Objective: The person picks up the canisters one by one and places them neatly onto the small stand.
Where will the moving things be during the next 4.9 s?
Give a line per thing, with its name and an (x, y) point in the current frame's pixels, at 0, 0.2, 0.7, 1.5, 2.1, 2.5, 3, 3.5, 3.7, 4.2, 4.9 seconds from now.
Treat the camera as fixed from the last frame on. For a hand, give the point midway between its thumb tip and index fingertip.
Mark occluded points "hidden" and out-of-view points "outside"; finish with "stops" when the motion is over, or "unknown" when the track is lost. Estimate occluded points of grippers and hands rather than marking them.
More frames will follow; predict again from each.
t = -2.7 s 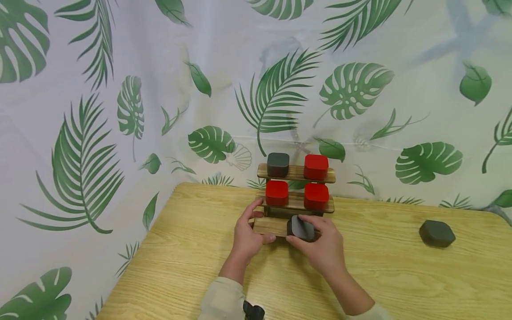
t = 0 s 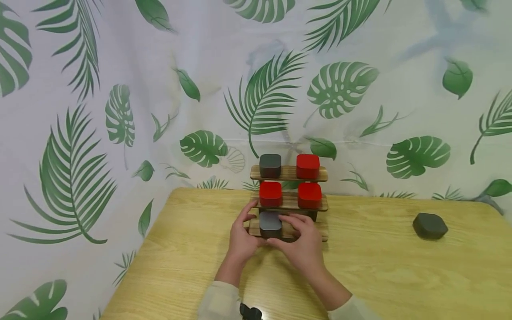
right hand: (280, 223) (289, 224) (309, 225) (378, 212) (415, 216) (424, 217) (422, 218) stops

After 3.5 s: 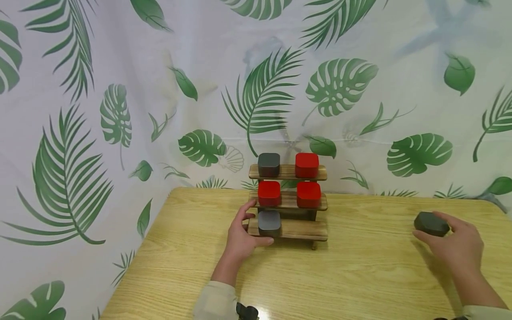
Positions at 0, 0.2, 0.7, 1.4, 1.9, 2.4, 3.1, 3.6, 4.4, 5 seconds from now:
dark gray square canister: (431, 224) (431, 224) (431, 223) (430, 223) (431, 224) (428, 224) (420, 222) (411, 219) (393, 218) (385, 223)
right hand: (420, 216) (420, 216) (421, 214) (420, 214) (420, 215) (419, 215) (410, 212) (402, 210) (384, 211) (377, 215)

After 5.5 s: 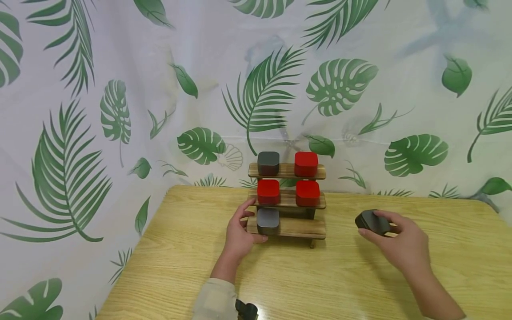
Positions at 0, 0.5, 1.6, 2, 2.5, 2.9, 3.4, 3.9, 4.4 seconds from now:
dark gray square canister: (372, 223) (357, 222) (332, 227) (326, 228) (319, 227) (315, 225) (310, 224) stops
right hand: (365, 216) (352, 214) (328, 219) (323, 219) (316, 218) (311, 220) (307, 219) stops

